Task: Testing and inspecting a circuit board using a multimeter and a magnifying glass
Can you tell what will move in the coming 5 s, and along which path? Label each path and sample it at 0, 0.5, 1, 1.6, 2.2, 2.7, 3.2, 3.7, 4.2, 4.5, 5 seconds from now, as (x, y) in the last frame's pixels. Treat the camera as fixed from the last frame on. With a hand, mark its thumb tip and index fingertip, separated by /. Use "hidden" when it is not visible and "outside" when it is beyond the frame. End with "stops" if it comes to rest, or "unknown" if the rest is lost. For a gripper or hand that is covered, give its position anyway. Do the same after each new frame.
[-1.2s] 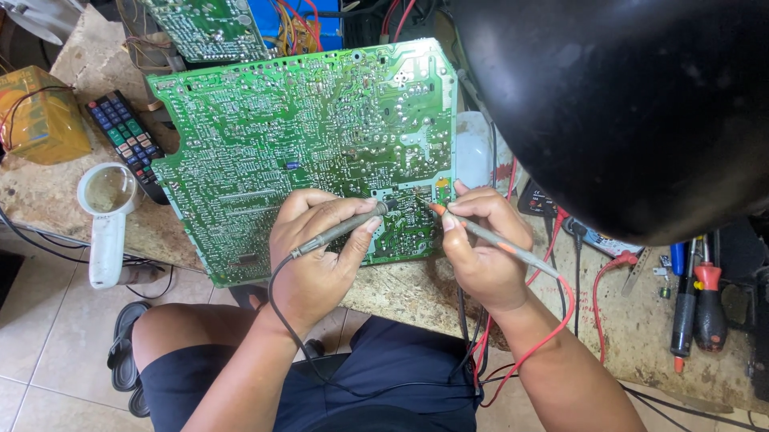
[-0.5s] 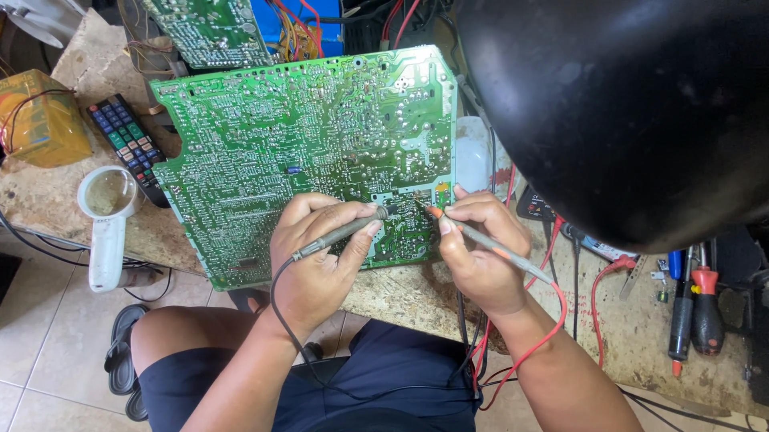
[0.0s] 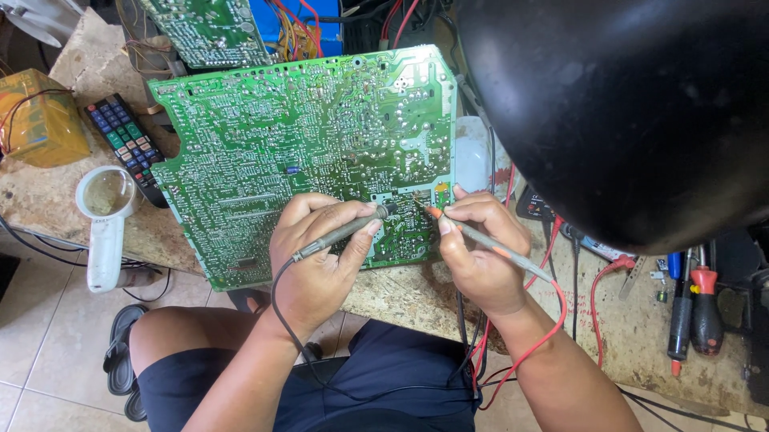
gray test probe with black lead: (340, 233) (341, 231) (346, 225) (348, 224) (347, 223) (346, 223) (346, 223) (349, 222) (341, 225) (346, 312) (378, 333)
gray test probe with red lead: (491, 244) (491, 243) (494, 246) (491, 247) (488, 245) (485, 244) (483, 243) (483, 244) (503, 232) (503, 237) (525, 225)
left hand: (375, 219)/(371, 209) (374, 218)/(372, 210) (380, 214)/(375, 204) (382, 213)/(378, 203) (383, 212)/(376, 202) (382, 210)/(377, 203) (382, 211)/(377, 204) (383, 213)/(378, 205) (373, 214)/(370, 204) (378, 294)/(374, 280) (400, 322)/(405, 306)
right hand: (443, 220)/(449, 219) (443, 219)/(449, 221) (446, 221)/(451, 221) (443, 222)/(448, 221) (441, 221)/(448, 219) (437, 221)/(443, 219) (436, 221)/(441, 218) (435, 224)/(441, 218) (452, 214)/(457, 210) (457, 218)/(457, 212) (484, 202)/(484, 199)

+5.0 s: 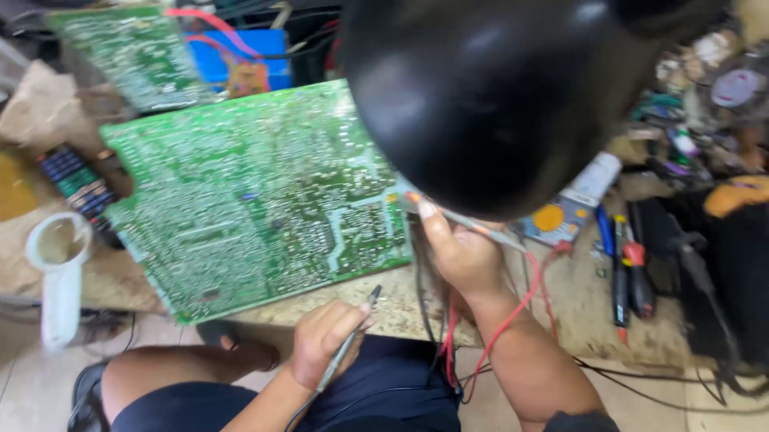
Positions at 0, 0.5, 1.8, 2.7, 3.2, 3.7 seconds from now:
gray test probe with black lead: (347, 340) (488, 269) (496, 299) stops
gray test probe with red lead: (469, 223) (499, 274) (505, 299) stops
black soldering iron: (703, 286) (703, 286) (767, 339) (738, 346) (729, 351) (757, 355)
left hand: (369, 327)/(371, 311) (473, 296)/(493, 270) (492, 330)/(493, 316) (490, 330)/(491, 318) stops
right hand: (431, 206)/(431, 204) (594, 288)/(597, 267) outside (767, 361)/(755, 352) (737, 367)/(742, 346) outside

